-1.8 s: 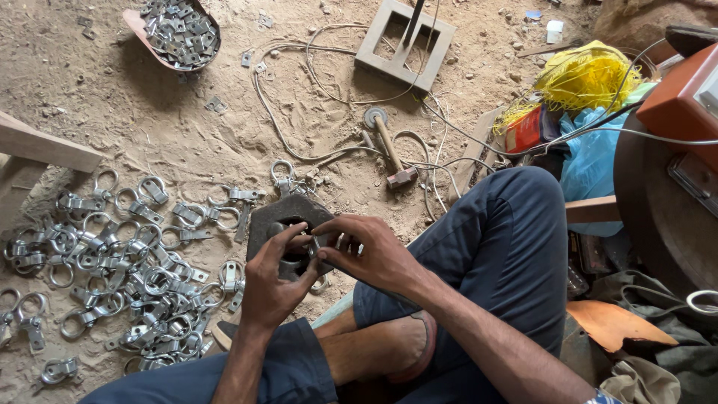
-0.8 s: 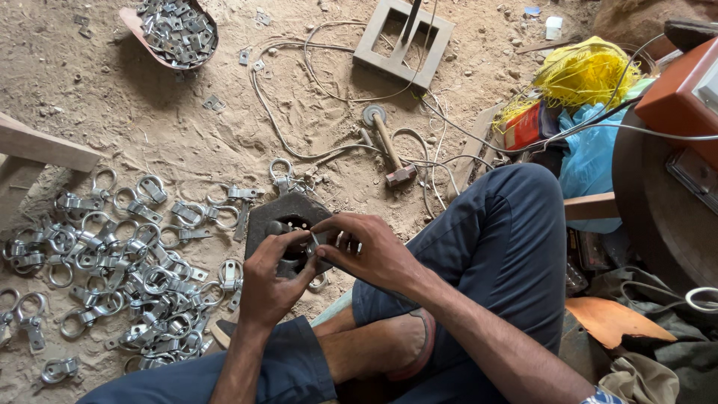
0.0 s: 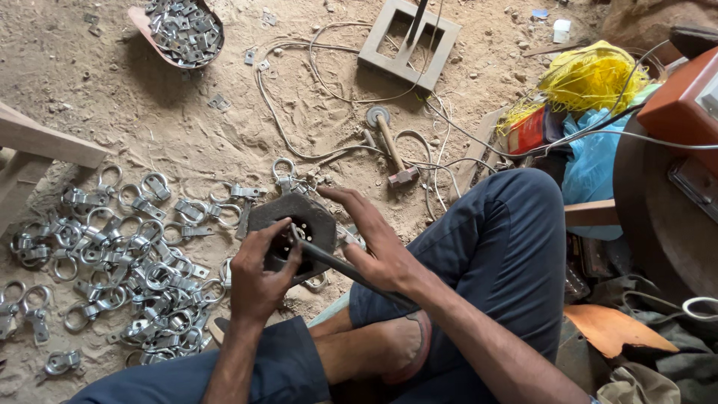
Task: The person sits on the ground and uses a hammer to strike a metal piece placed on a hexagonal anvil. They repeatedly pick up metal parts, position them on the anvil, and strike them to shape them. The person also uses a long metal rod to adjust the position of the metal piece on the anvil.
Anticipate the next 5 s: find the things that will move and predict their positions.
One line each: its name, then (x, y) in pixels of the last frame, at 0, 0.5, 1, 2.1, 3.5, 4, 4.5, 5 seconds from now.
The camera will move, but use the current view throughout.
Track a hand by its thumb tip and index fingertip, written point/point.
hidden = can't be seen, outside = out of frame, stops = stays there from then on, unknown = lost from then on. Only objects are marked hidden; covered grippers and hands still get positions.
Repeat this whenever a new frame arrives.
dark metal-handled hammer: (334, 263) (328, 257) (340, 261) (346, 213) (350, 234) (351, 230) (353, 227) (352, 238)
steel punch with mushroomed head: hidden hidden hidden hidden outside outside outside (307, 341)
small shiny metal piece: (296, 233) (282, 228) (283, 226) hidden hidden hidden hidden hidden
left hand: (298, 244)/(288, 220) (285, 238)/(285, 220) (285, 235)/(286, 219) (306, 255)/(309, 242) (280, 253)/(274, 248) (309, 279)/(305, 266) (306, 279)/(301, 271) (305, 267)/(300, 261)
right hand: (338, 254)/(320, 192) (328, 285)/(314, 233) (375, 238)/(347, 233) (373, 213)/(368, 175) outside outside outside (314, 340)/(309, 327)

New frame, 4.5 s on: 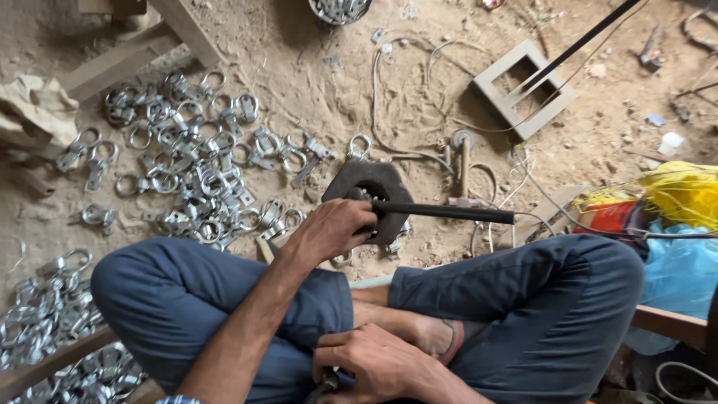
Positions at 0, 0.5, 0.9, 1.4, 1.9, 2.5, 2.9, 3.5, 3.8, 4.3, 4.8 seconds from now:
steel punch with mushroomed head: (326, 383) (371, 282) (411, 251) (419, 240) (455, 235) (431, 244) (402, 228) (393, 233) (394, 232) (392, 231) (398, 227)
left hand: (369, 236)/(368, 227) (372, 225)/(368, 218) (394, 266)/(403, 245) (402, 260)/(410, 241) (343, 198)/(367, 188) (364, 228)/(364, 212) (354, 217)/(357, 217) (346, 215)/(350, 216) (345, 215)/(350, 216) (350, 217)/(354, 219) (349, 204)/(349, 211)
right hand: outside/(330, 380) (377, 284)/(377, 271) (419, 242)/(425, 241) (405, 251)/(412, 225) (434, 226)/(437, 224) (412, 237)/(426, 218) (407, 239)/(409, 223) (405, 238)/(405, 226) (403, 237)/(403, 225) (401, 237)/(401, 224) (403, 229)/(409, 218)

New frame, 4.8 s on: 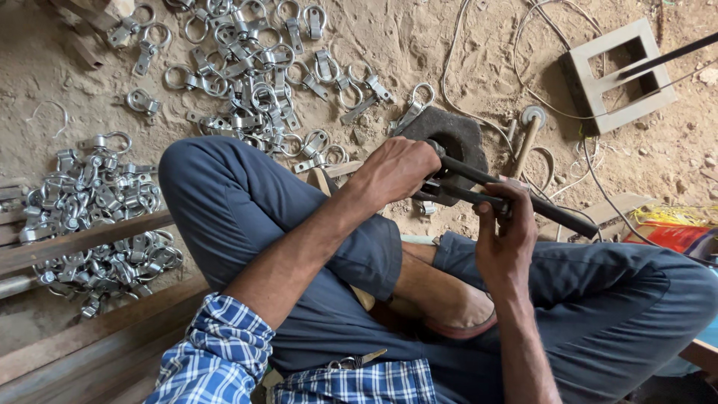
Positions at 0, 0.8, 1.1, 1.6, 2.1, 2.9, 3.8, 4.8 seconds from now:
dark metal-handled hammer: (501, 189) (501, 186) (504, 186) (504, 186) (504, 186) (498, 190) (518, 218) (540, 215)
steel punch with mushroomed head: (469, 196) (470, 195) (470, 195) (476, 201) (475, 199) (465, 184) (447, 147) (453, 157)
left hand: (416, 160)/(414, 168) (416, 165)/(419, 171) (417, 166)/(421, 171) (470, 210)/(485, 184) (465, 198)/(477, 184) (459, 203)/(466, 178) (456, 171)/(450, 151) (456, 180)/(457, 160)
right hand: (482, 199)/(491, 189) (486, 198)/(495, 186) (485, 198)/(493, 185) (476, 202)/(488, 186) (481, 215)/(521, 160) (497, 192)/(504, 200) (524, 254)/(521, 245) (545, 250)/(529, 241)

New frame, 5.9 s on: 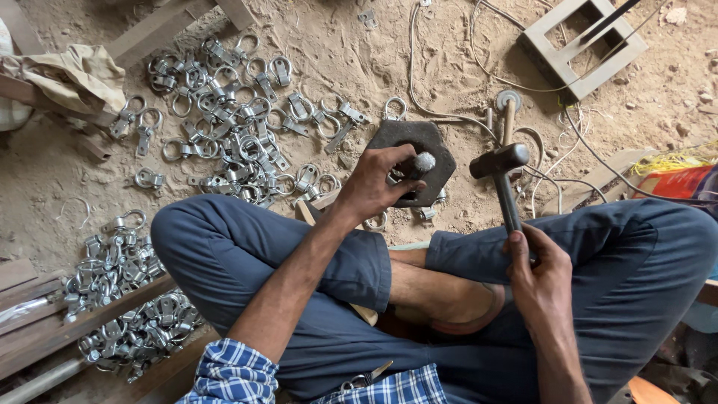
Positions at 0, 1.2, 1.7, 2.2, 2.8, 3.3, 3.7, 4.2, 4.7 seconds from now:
dark metal-handled hammer: (506, 198) (485, 206) (532, 235) (541, 241) (538, 242) (528, 247) (521, 244) (519, 243) (526, 243)
steel punch with mushroomed head: (417, 165) (415, 176) (413, 170) (419, 177) (417, 177) (422, 185) (421, 170) (415, 195) (407, 184)
left hand: (426, 186)/(424, 161) (423, 195)/(416, 171) (427, 188)/(421, 169) (429, 194)/(422, 175) (428, 198)/(421, 178) (432, 203)/(425, 179) (420, 190)/(413, 165) (407, 196)/(411, 190) (414, 198)/(410, 180)
right hand: (513, 233)/(511, 224) (502, 253)/(503, 210) (541, 289)/(548, 251) (548, 290)/(557, 257) (545, 291)/(553, 258) (538, 296)/(545, 260) (532, 295)/(537, 259) (533, 294)/(538, 260) (538, 293)/(544, 259)

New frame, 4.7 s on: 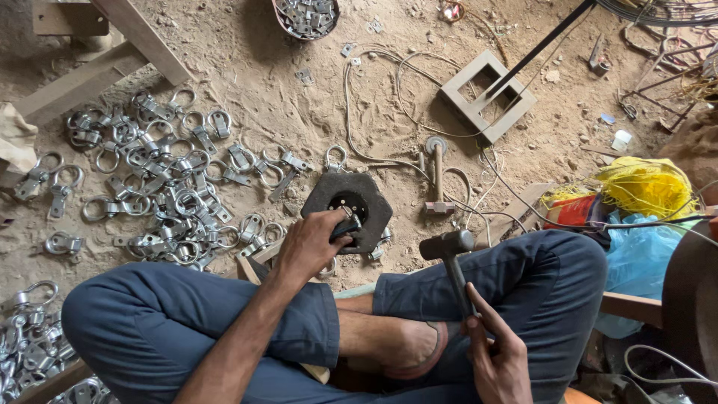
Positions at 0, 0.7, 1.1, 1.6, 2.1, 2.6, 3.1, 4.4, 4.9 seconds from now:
dark metal-handled hammer: (455, 275) (457, 273) (457, 270) (458, 272) (461, 256) (451, 234) (455, 252) (449, 253) (430, 250)
steel punch with mushroomed head: (344, 227) (348, 199) (366, 211) (369, 213) (369, 216) (362, 224) (347, 204) (352, 213) (355, 218)
left hand: (353, 241)/(347, 223) (358, 225)/(351, 192) (369, 232)/(368, 208) (370, 232)/(368, 209) (370, 233)/(368, 211) (360, 235)/(360, 216) (359, 223)/(357, 204) (364, 231)/(359, 218) (362, 234)/(355, 221)
right hand: (471, 321)/(472, 288) (469, 319)/(472, 286) (469, 315)/(472, 283) (469, 318)/(474, 283) (467, 311)/(478, 273) (459, 290)/(470, 250) (460, 299)/(468, 267) (453, 298)/(461, 266) (437, 297)/(444, 258)

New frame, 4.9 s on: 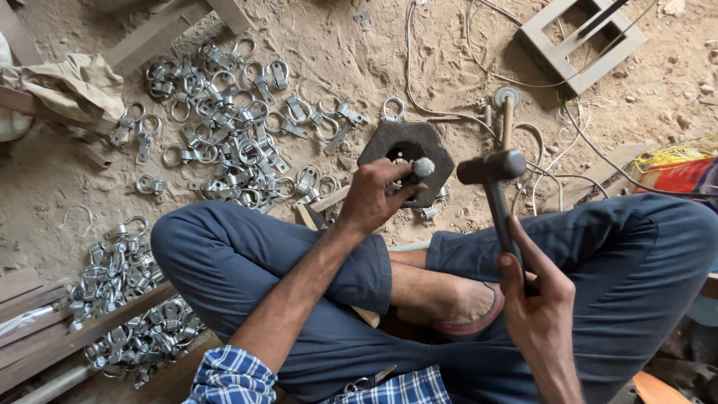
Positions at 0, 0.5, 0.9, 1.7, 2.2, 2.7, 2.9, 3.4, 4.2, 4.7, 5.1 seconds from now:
dark metal-handled hammer: (499, 208) (468, 200) (461, 203) (534, 244) (527, 238) (497, 201) (464, 204) (483, 220) (447, 226) (509, 235) (523, 236)
steel punch with mushroomed head: (416, 173) (412, 179) (410, 183) (406, 172) (407, 171) (412, 179) (412, 192) (404, 202) (402, 195) (404, 191) (409, 201)
left hand: (424, 189)/(417, 176) (424, 195)/(416, 181) (422, 198)/(419, 184) (421, 185)/(414, 175) (420, 184)/(415, 172) (422, 191)/(416, 180) (420, 201)/(418, 182) (417, 210)/(411, 190) (416, 209)/(407, 190) (415, 206)/(406, 186) (418, 215)/(412, 196)
right hand: (504, 258)/(516, 217) (486, 249)/(486, 209) (476, 249)/(475, 208) (539, 299)/(553, 261) (534, 290)/(545, 253) (507, 257)/(515, 220) (485, 252)/(484, 217) (502, 272)/(504, 236) (474, 270)/(467, 245) (496, 284)/(492, 275) (538, 310)/(542, 273)

